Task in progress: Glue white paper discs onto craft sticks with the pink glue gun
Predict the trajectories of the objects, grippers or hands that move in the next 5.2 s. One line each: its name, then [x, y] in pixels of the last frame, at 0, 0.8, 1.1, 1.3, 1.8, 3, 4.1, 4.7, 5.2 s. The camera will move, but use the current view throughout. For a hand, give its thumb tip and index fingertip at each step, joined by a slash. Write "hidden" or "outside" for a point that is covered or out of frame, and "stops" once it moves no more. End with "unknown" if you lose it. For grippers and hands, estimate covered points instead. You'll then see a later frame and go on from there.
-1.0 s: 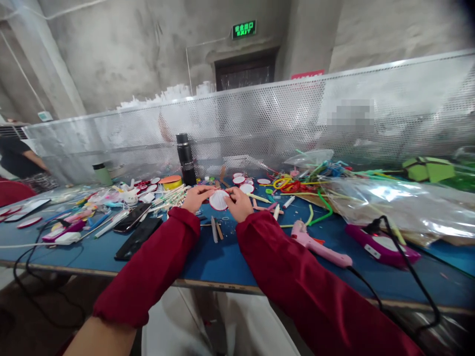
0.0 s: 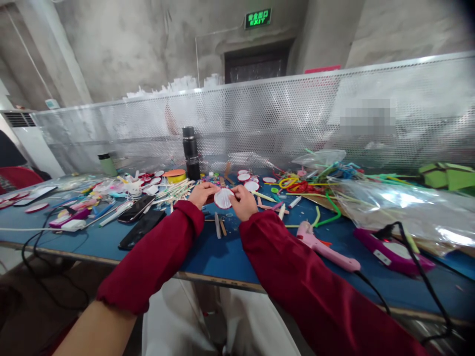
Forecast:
left hand: [222, 188]/[219, 190] [226, 206]/[232, 185] [230, 207]/[232, 184] [224, 186]/[225, 184] [218, 181]/[218, 190] [216, 181]/[216, 190] [231, 199]/[228, 184] [223, 184]/[223, 185] [225, 194]/[226, 182]

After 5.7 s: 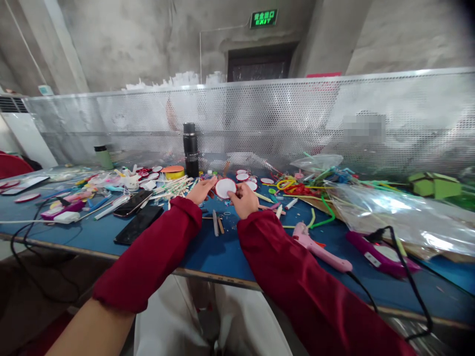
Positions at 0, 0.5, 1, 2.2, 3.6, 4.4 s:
white paper disc with red face: [225, 188] [223, 192] [220, 195] [222, 197] [218, 200] [229, 189]
left hand: [217, 178]/[219, 188] [224, 193]/[224, 188] [220, 189]/[221, 185] [220, 186]/[216, 187] [220, 187]/[219, 188] [231, 203]/[231, 178]

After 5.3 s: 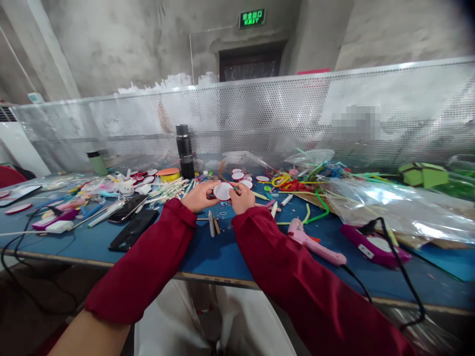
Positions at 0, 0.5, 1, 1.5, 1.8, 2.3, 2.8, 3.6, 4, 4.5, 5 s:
white paper disc with red face: [223, 191] [222, 192] [222, 192] [217, 197] [212, 197] [208, 196] [210, 202] stops
left hand: [222, 202]/[225, 182] [221, 202]/[224, 183] [222, 203]/[224, 184] [219, 193]/[219, 185] [214, 186]/[215, 190] [207, 186]/[209, 189] [208, 188]/[208, 194] [198, 176]/[200, 188] [197, 172]/[200, 185] [198, 173]/[200, 185] [186, 168]/[191, 177]
right hand: [229, 188]/[228, 183] [229, 190]/[228, 185] [230, 190]/[228, 186] [223, 191]/[224, 190] [224, 189]/[223, 190] [227, 191]/[227, 188] [228, 189]/[227, 187] [229, 186]/[228, 185] [224, 195]/[223, 197] [216, 220]/[222, 222] [219, 226]/[222, 225]

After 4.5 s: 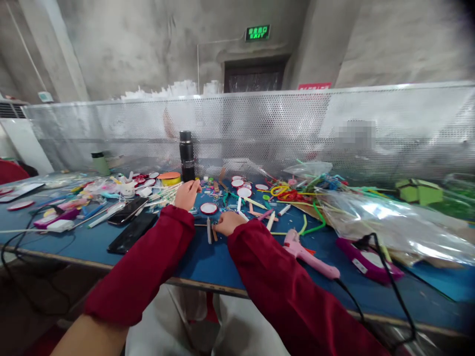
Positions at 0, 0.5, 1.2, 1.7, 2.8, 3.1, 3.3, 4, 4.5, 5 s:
wooden craft stick: [215, 233] [216, 233] [221, 210] [220, 205] [205, 195] [204, 196] [209, 194] [254, 224] [284, 240] [253, 212]
pink glue gun: [304, 254] [304, 254] [304, 254] [304, 254] [298, 250] [298, 250] [307, 242] [311, 220] [302, 228] [307, 233]
yellow-green pipe cleaner: [298, 233] [298, 233] [298, 233] [298, 233] [298, 233] [298, 233] [279, 221] [278, 211] [296, 238] [284, 253]
left hand: [199, 180]/[201, 191] [189, 174]/[192, 183] [203, 187]/[203, 192] [222, 207]/[217, 208] [212, 194]/[211, 196] [213, 194]/[212, 198] [215, 194]/[213, 200] [266, 233]/[260, 236] [293, 250]/[285, 252] [260, 225]/[256, 226]
right hand: [215, 227]/[220, 228] [217, 232]/[220, 231] [222, 204]/[222, 213] [218, 201]/[219, 205] [311, 263]/[308, 251] [311, 262]/[311, 255] [312, 254]/[314, 245] [297, 229]/[292, 227] [294, 236]/[294, 235] [297, 245]/[289, 240]

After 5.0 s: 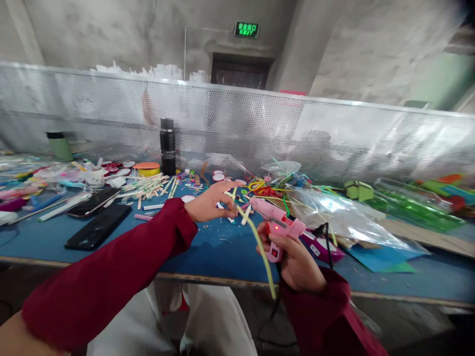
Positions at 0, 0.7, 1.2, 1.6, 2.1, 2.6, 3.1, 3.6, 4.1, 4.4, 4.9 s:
wooden craft stick: [232, 203] [210, 225] [256, 278] [233, 221] [216, 181] [200, 183] [203, 196] [203, 197] [200, 201] [192, 190] [191, 192]
pink glue gun: [278, 222] [239, 240] [307, 234] [378, 250] [280, 225] [228, 177] [220, 185] [219, 186] [215, 189] [224, 185] [220, 199]
yellow-green pipe cleaner: [258, 238] [256, 336] [266, 306] [291, 173] [340, 218] hidden hidden hidden hidden hidden hidden
left hand: [237, 216]/[233, 216] [211, 237]/[204, 241] [266, 295]/[260, 304] [274, 165]/[269, 168] [221, 187]/[216, 191] [207, 189]/[204, 192] [209, 199]/[205, 202] [197, 187]/[199, 188] [200, 192]/[197, 195] [189, 180]/[190, 181] [190, 184]/[187, 187]
right hand: [269, 233]/[261, 229] [245, 253]/[248, 249] [268, 230]/[276, 235] [337, 243]/[326, 245] [262, 230]/[262, 226] [209, 185]/[213, 187] [206, 194]/[206, 198] [202, 195]/[205, 199] [198, 199]/[202, 202] [211, 187]/[212, 201] [210, 202]/[211, 213]

